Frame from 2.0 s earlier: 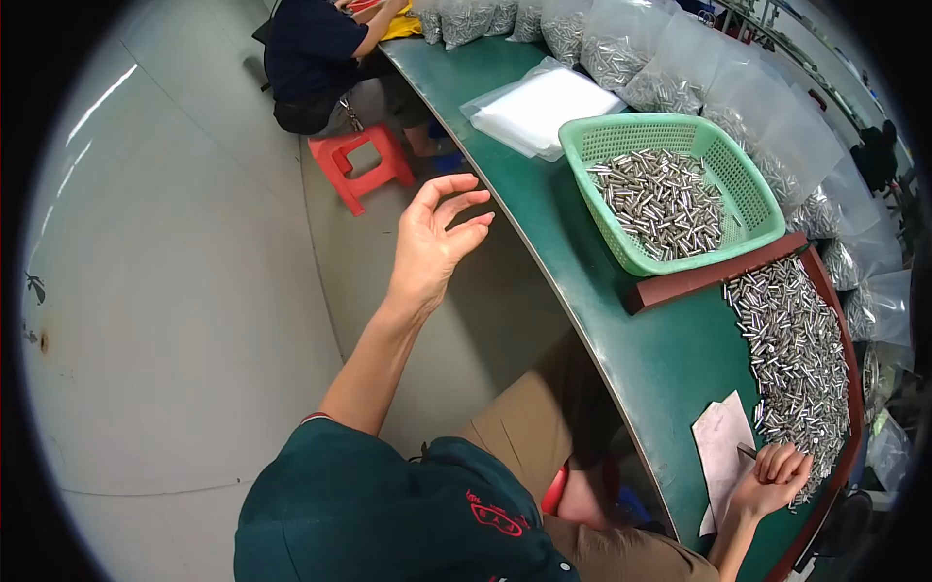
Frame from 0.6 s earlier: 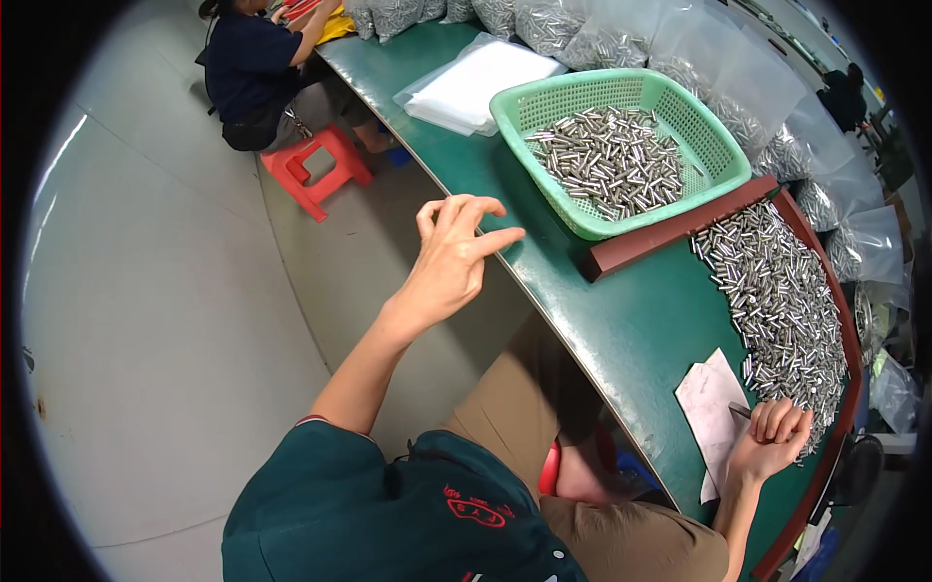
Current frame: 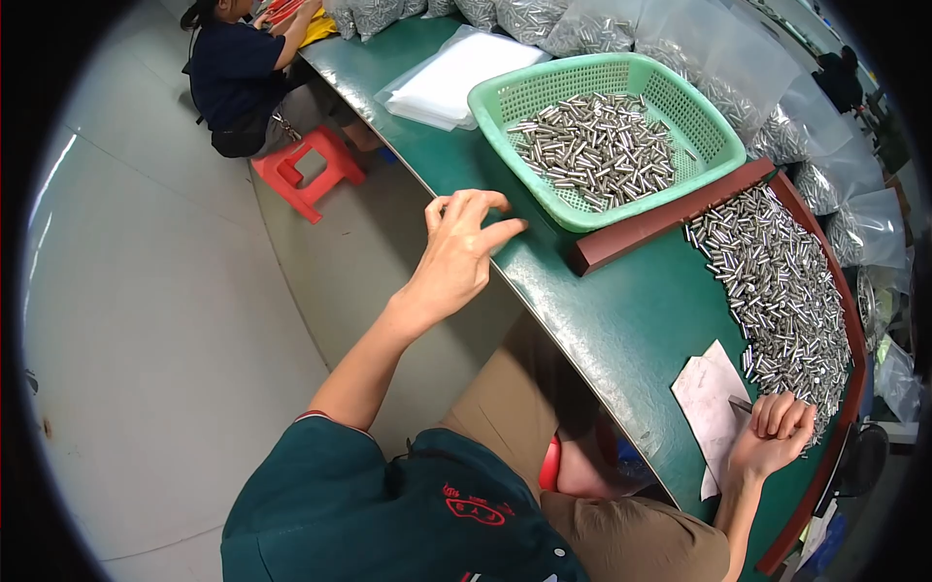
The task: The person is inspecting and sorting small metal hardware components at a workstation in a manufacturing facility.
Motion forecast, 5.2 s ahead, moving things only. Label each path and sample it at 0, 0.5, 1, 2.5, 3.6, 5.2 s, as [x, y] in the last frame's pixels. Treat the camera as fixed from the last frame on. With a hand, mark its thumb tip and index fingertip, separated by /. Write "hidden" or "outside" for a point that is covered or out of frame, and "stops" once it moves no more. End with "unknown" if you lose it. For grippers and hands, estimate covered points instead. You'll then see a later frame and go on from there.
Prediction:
flat metal scraper with white handle end: [741, 403] [742, 403] [742, 404] hidden [745, 412] [755, 416]
left hand: [472, 241]/[518, 226] [461, 242]/[503, 227] [467, 241]/[504, 234] [388, 226]/[386, 214] [744, 363]/[746, 357] [737, 351]/[743, 348]

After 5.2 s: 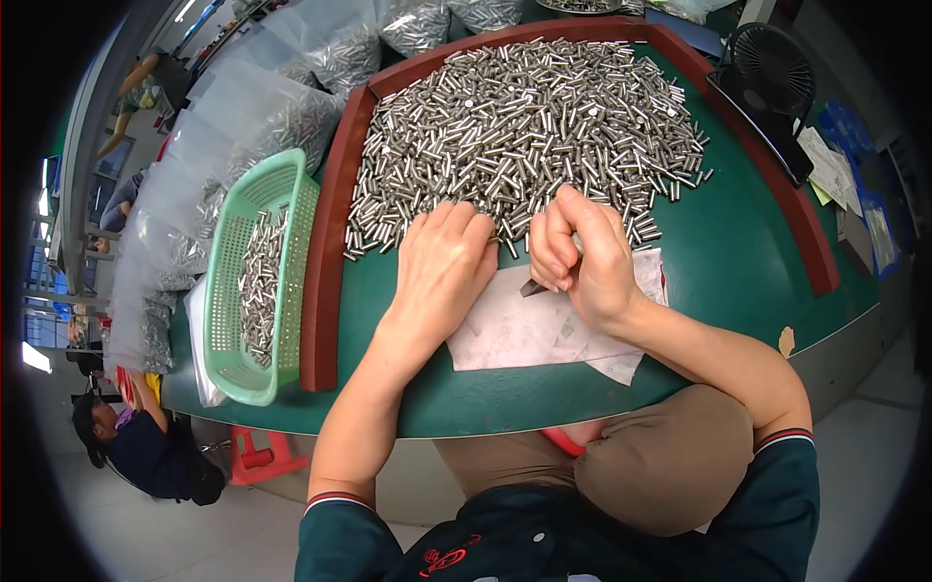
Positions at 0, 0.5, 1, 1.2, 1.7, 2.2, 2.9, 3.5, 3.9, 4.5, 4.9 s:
flat metal scraper with white handle end: [536, 287] [536, 287] [536, 287] [536, 287] [533, 287] [533, 286] [542, 295] [525, 249] stops
small steel pin: hidden [491, 225] [487, 226] [482, 228] [485, 239] [484, 237] [465, 231] [479, 234] stops
left hand: [482, 246]/[478, 241] [483, 235]/[483, 222] [478, 228]/[489, 219] [465, 221]/[491, 222] [466, 230]/[496, 233] [461, 225]/[486, 234] [448, 219]/[478, 223] [459, 224]/[464, 239] stops

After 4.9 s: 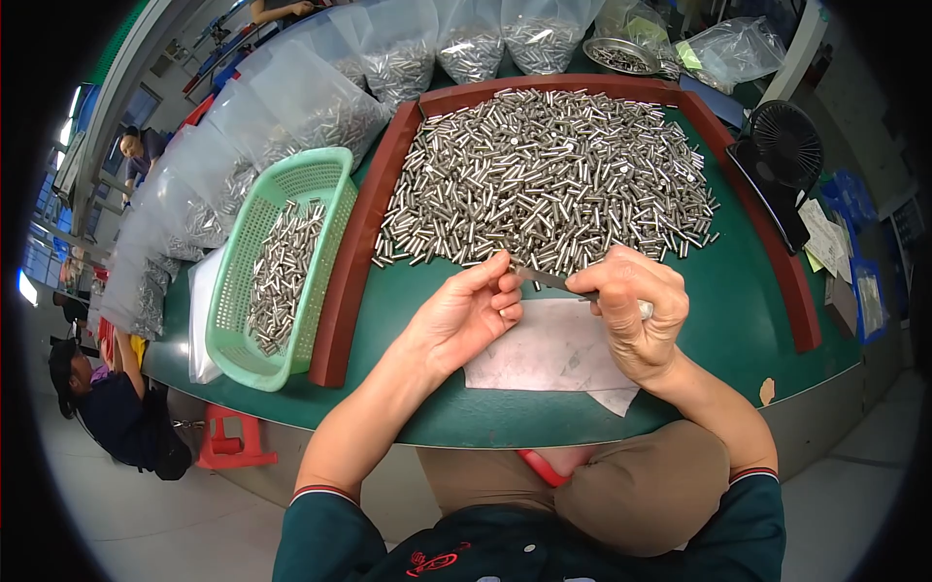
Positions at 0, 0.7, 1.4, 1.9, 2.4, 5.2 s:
flat metal scraper with white handle end: [559, 282] [594, 292] [592, 314] [584, 312] stops
small steel pin: [513, 263] [526, 283] [540, 305] [539, 325] [536, 325] hidden
left hand: [499, 252]/[499, 269] [529, 300]/[522, 297] [531, 314]/[523, 301] [532, 331]/[524, 322] [528, 330]/[519, 325] unknown
right hand: [576, 292]/[575, 289] [629, 238]/[611, 281] [581, 250]/[586, 288] [590, 251]/[590, 293] [589, 244]/[586, 290] [589, 253]/[586, 293]

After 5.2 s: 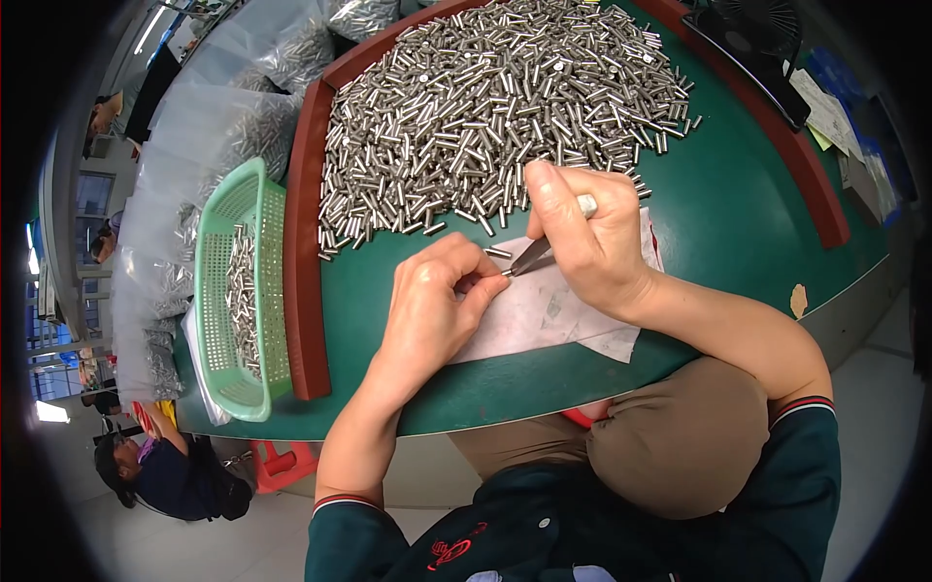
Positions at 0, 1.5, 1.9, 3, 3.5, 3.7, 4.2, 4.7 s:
small steel pin: hidden [501, 251] [472, 230] [495, 265] [459, 223] [456, 223] hidden hidden
right hand: [523, 175]/[539, 225] [518, 176]/[541, 222] [519, 177]/[544, 223] [540, 162]/[552, 220] [532, 164]/[550, 217] stops

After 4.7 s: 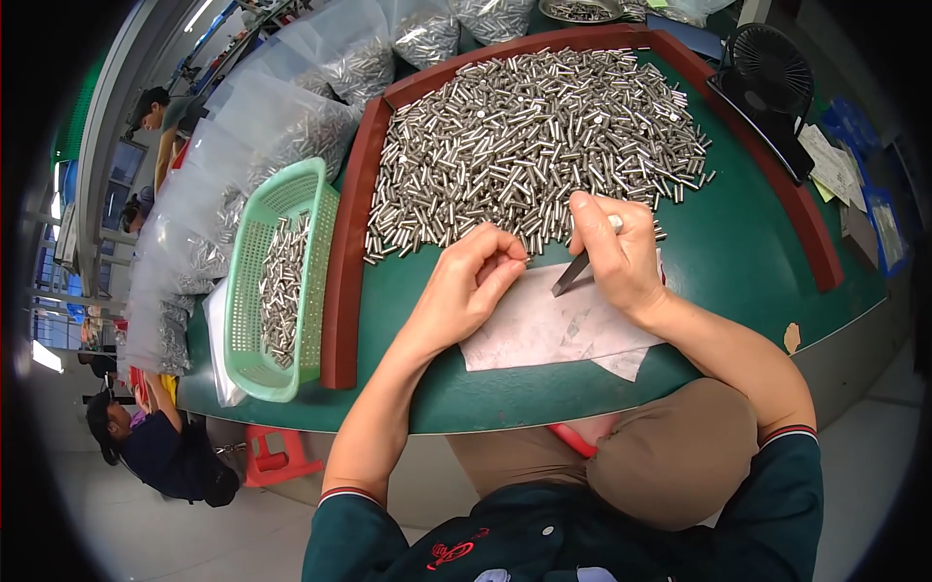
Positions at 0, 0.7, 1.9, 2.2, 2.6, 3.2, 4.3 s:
small steel pin: [521, 260] [514, 253] [491, 249] hidden hidden hidden hidden
left hand: [517, 264]/[516, 259] [509, 255]/[517, 248] [472, 233]/[487, 242] [485, 246]/[486, 243] [495, 256]/[488, 250] [496, 254]/[501, 248] [451, 230]/[452, 249]
right hand: [574, 199]/[581, 247] [573, 201]/[577, 249] [571, 201]/[578, 247] [561, 206]/[572, 242] [555, 208]/[562, 247] [569, 212]/[583, 245] unknown

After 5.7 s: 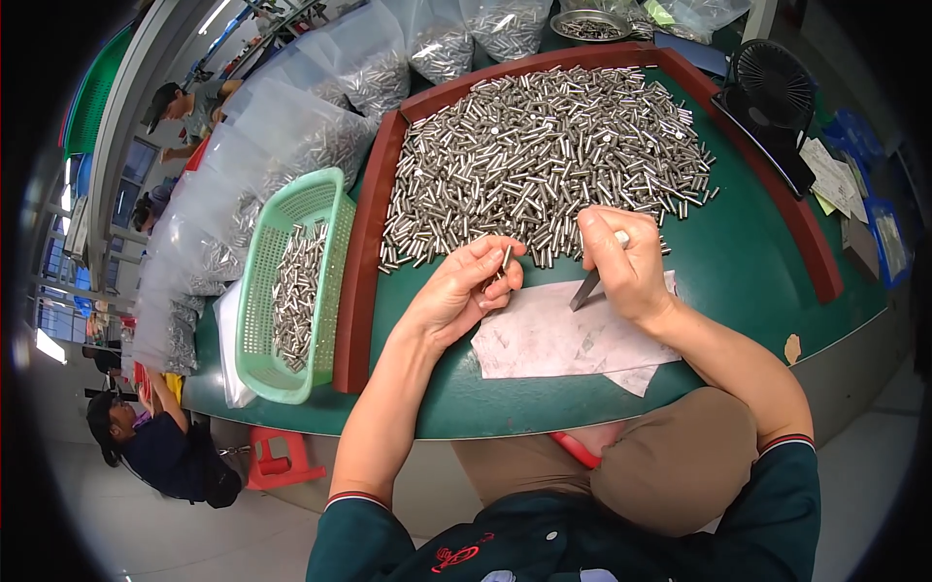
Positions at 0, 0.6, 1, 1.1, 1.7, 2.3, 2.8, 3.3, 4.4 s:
small steel pin: [507, 258] [475, 268] hidden hidden hidden hidden hidden hidden hidden
small steel pin: hidden hidden [525, 269] [520, 262] [507, 252] [504, 251] hidden hidden hidden
left hand: [500, 248]/[519, 253] [511, 254]/[510, 258] [521, 271]/[511, 261] [516, 265]/[507, 271] [495, 251]/[506, 252] [492, 246]/[508, 247] [477, 235]/[487, 270] [503, 257]/[505, 257] [490, 242]/[514, 255]

